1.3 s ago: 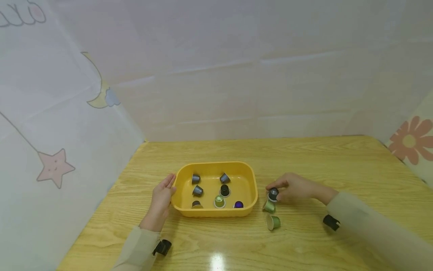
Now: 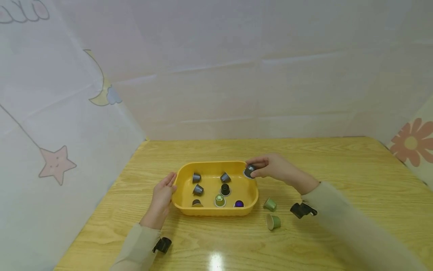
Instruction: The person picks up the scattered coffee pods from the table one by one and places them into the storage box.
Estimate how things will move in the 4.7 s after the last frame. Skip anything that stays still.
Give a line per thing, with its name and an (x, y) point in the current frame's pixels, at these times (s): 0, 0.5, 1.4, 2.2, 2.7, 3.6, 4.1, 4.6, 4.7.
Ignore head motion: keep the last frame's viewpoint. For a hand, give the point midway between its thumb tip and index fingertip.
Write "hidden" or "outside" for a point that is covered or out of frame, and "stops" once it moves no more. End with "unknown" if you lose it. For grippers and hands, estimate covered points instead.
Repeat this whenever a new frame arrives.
dark gray coffee pod: (250, 172) (242, 173) (239, 191) stops
green coffee pod: (270, 205) (270, 205) (270, 205) (270, 205) (269, 207) (269, 193) (264, 183) (254, 177) (251, 176)
right hand: (253, 169) (246, 172) (270, 174) (271, 201) (271, 207) (273, 192) (268, 183) (257, 176) (254, 175)

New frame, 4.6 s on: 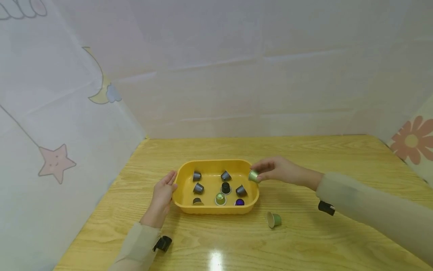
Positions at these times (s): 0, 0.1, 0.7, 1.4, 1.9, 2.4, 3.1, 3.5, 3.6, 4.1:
green coffee pod: (254, 176) (252, 175) (235, 172) (220, 175) (207, 189) stops
green coffee pod: (274, 220) (274, 220) (274, 220) (274, 220) (274, 220) (274, 220) (274, 220) (273, 219) (273, 219) (272, 211)
right hand: (258, 175) (255, 173) (238, 170) (224, 173) (237, 170) (261, 181) (270, 215) (271, 222) (271, 222) (273, 212)

